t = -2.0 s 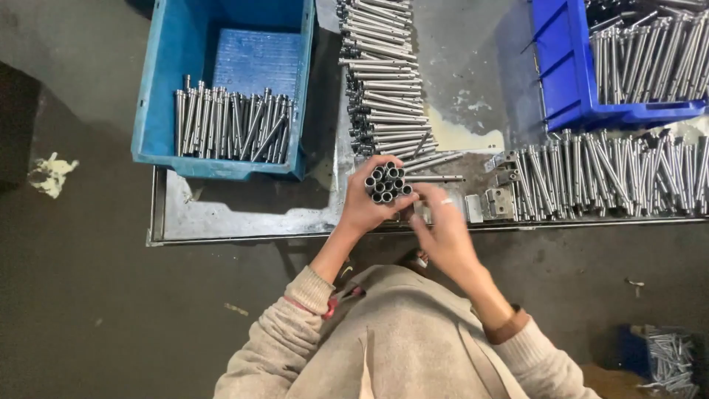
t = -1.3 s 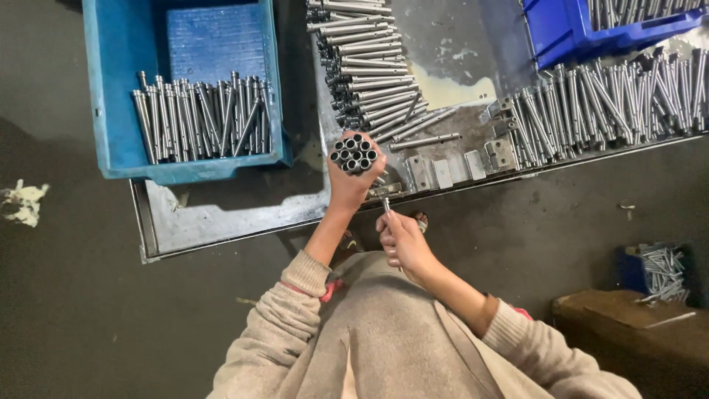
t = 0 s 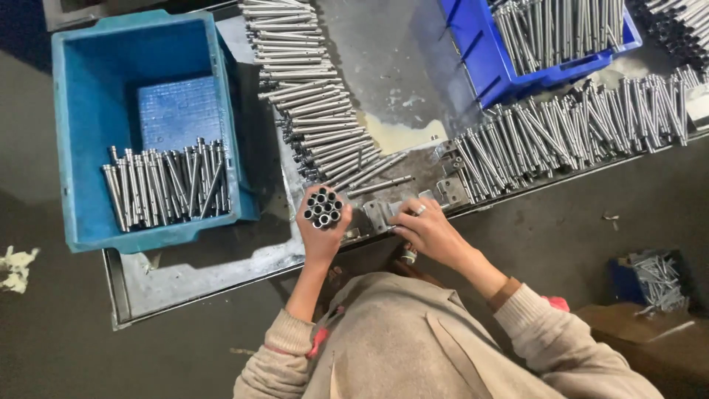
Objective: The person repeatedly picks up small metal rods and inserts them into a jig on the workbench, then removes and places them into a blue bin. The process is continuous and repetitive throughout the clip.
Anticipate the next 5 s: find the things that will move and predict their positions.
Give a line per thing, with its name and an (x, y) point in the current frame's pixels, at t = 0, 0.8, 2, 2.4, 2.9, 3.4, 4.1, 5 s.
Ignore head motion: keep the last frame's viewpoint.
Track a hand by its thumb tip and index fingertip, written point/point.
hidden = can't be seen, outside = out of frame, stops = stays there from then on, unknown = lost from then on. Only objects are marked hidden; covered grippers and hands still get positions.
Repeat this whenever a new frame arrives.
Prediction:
bundle of steel tubes: (323, 208) (336, 205) (334, 193) (334, 198) (311, 208) (310, 206) (312, 197) (319, 193)
steel tube: hidden hidden (368, 258) (357, 262) (397, 210) (409, 215) hidden hidden
left hand: (349, 203)/(340, 199) (369, 199)/(345, 186) (357, 183)/(349, 178) (356, 190)/(347, 185) (336, 197)/(330, 196) (333, 192)/(329, 193) (331, 184)/(326, 185) (343, 180)/(339, 183)
right hand: (393, 229)/(392, 224) (420, 180)/(419, 157) (361, 226)/(361, 251) (356, 261)/(347, 263) (382, 216)/(382, 211) (386, 248)/(378, 212) (440, 174)/(443, 161) (351, 237)/(342, 254)

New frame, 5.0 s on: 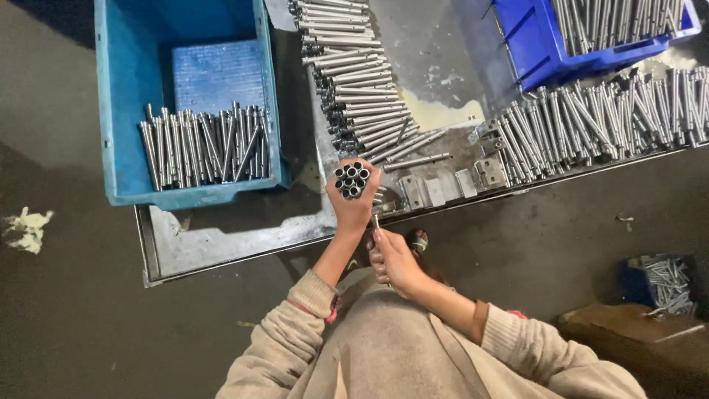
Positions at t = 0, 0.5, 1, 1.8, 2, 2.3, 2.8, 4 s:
bundle of steel tubes: (351, 180) (361, 185) (362, 196) (347, 195) (359, 192) (369, 186) (362, 168) (350, 172)
steel tube: (382, 250) (378, 259) (439, 213) (482, 223) (535, 134) hidden hidden hidden
steel tube: hidden hidden hidden hidden hidden (394, 174) (396, 244) (432, 185)
left hand: (378, 168)/(373, 170) (384, 173)/(377, 171) (385, 187)/(377, 181) (371, 183)/(369, 184) (382, 179)/(381, 178) (399, 176)/(388, 170) (386, 157)/(387, 156) (376, 163)/(373, 161)
right hand: (378, 228)/(368, 245) (377, 263)/(379, 282) (424, 218)/(425, 215) (454, 233)/(454, 226) (516, 144)/(534, 114) (396, 187)/(388, 161) (389, 221)/(382, 238) (419, 188)/(419, 185)

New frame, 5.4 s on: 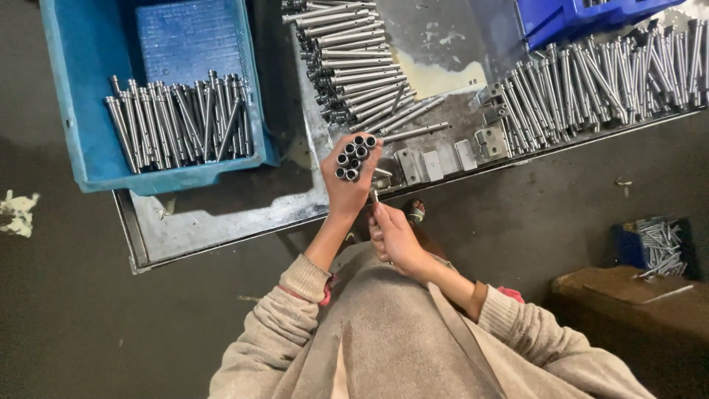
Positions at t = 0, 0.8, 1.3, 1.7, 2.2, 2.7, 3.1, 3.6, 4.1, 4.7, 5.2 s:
bundle of steel tubes: (353, 157) (362, 160) (352, 152) (340, 150) (347, 149) (344, 153) (342, 154) (355, 163) (350, 167) (362, 161) (337, 155)
steel tube: (382, 226) (382, 234) (410, 244) (387, 226) (380, 228) (381, 229) (372, 256) (435, 182) (438, 186) hidden hidden
left hand: (379, 145)/(376, 140) (392, 150)/(384, 142) (377, 139)/(375, 139) (363, 137)/(362, 135) (372, 137)/(370, 138) (371, 140)/(370, 146) (367, 141)/(366, 144) (377, 150)/(372, 145) (376, 153)/(375, 149) (390, 153)/(379, 142) (361, 138)/(366, 142)
right hand: (377, 203)/(371, 220) (373, 200)/(374, 227) (408, 223)/(393, 229) (375, 201)/(368, 218) (370, 192)/(369, 214) (370, 195)/(367, 218) (366, 264)/(372, 272) (420, 187)/(426, 186) (422, 191)/(428, 188) (392, 166)/(389, 133) (370, 199)/(365, 221)

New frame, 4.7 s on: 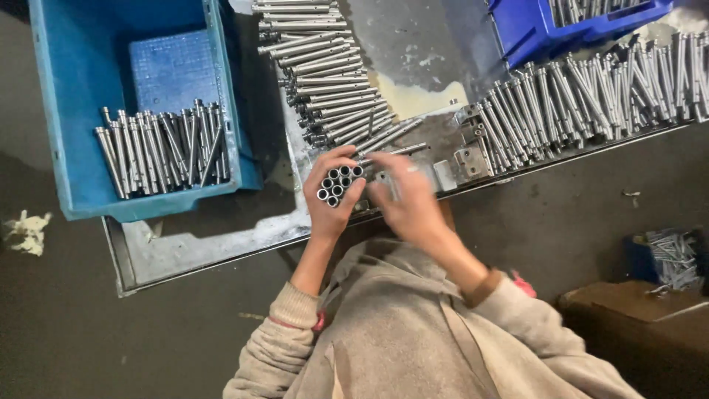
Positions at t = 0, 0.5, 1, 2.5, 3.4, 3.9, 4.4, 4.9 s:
bundle of steel tubes: (338, 184) (315, 178) (318, 175) (324, 177) (329, 188) (320, 177) stops
steel tube: hidden hidden hidden hidden (347, 173) (363, 251) (364, 248) (355, 250)
left hand: (364, 177)/(354, 165) (338, 162)/(343, 165) (344, 161)/(347, 162) (346, 163)/(347, 160) (355, 178)/(354, 157) (342, 157)/(346, 172) (347, 161)/(348, 173) (342, 163)/(345, 166)
right hand: (373, 186)/(368, 155) (353, 218)/(349, 240) (349, 214)/(350, 237) (392, 142)/(387, 151) (363, 174)/(347, 173) (356, 227)/(347, 243) (356, 218)/(350, 237) (349, 255)/(349, 253)

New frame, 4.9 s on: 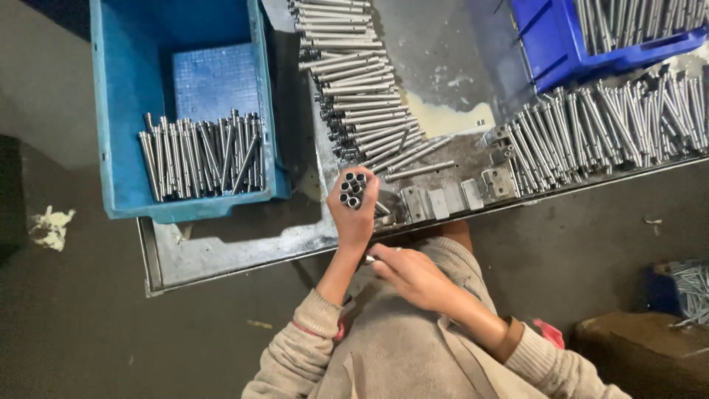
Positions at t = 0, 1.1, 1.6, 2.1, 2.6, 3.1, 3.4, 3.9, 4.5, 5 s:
bundle of steel tubes: (353, 190) (358, 192) (363, 204) (340, 184) (344, 177) (347, 191) (349, 191) (350, 198) (354, 198) (340, 187)
steel tube: (379, 260) (435, 208) hidden hidden hidden hidden hidden hidden hidden hidden
steel tube: hidden hidden hidden (396, 214) (378, 256) (362, 276) (445, 205) (514, 190) hidden hidden
steel tube: hidden hidden hidden hidden hidden hidden hidden hidden (391, 178) (379, 258)
left hand: (372, 175)/(374, 178) (380, 183)/(382, 176) (389, 194)/(383, 175) (358, 170)/(363, 167) (361, 165)/(364, 153) (361, 179)/(365, 170) (367, 176)/(371, 166) (365, 187)/(370, 173) (380, 182)/(385, 174) (360, 171)/(368, 167)
right hand: (374, 266)/(372, 263) (421, 210)/(427, 207) (558, 122)/(597, 90) (395, 211)/(381, 230) (368, 225)/(368, 248) (366, 275)/(347, 270) (433, 210)/(430, 202) (493, 183)/(491, 176) (391, 182)/(392, 187) (371, 224)/(367, 246)

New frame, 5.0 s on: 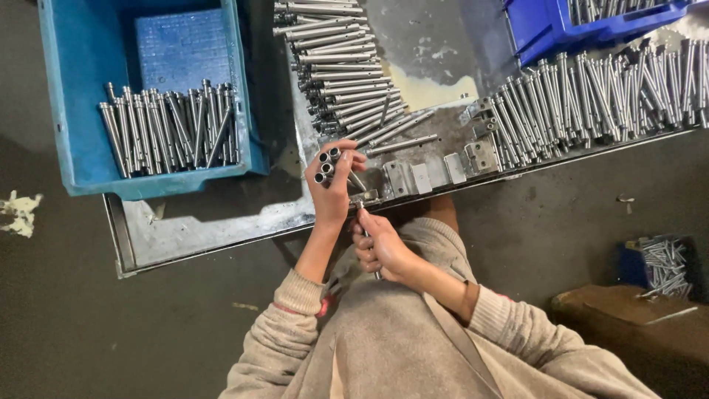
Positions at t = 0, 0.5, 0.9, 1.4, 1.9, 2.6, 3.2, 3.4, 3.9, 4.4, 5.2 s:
bundle of steel tubes: (328, 166) (334, 173) (337, 169) (338, 172) (340, 174) (345, 173) (334, 166) (332, 168) (335, 165) (338, 174) (349, 178)
steel tube: (369, 241) (421, 193) (429, 186) (429, 198) (434, 197) hidden hidden hidden hidden hidden hidden
steel tube: hidden hidden hidden hidden hidden hidden (374, 201) (370, 236) (356, 241) (430, 179) hidden
left hand: (349, 150)/(357, 145) (353, 155)/(361, 147) (355, 154)/(364, 146) (357, 156)/(366, 150) (356, 158)/(367, 152) (363, 160)/(365, 138) (343, 157)/(360, 147) (328, 158)/(354, 147) (350, 156)/(356, 137) (342, 162)/(366, 163) (369, 168)/(376, 184)
right hand: (361, 206)/(356, 229) (421, 198)/(414, 190) (417, 192)/(419, 188) (415, 210)/(413, 189) (419, 202)/(419, 195) (540, 93)/(584, 67) (374, 204)/(359, 220) (363, 207)/(356, 228) (362, 245)/(344, 237) (413, 182)/(416, 180) (380, 184)/(372, 167)

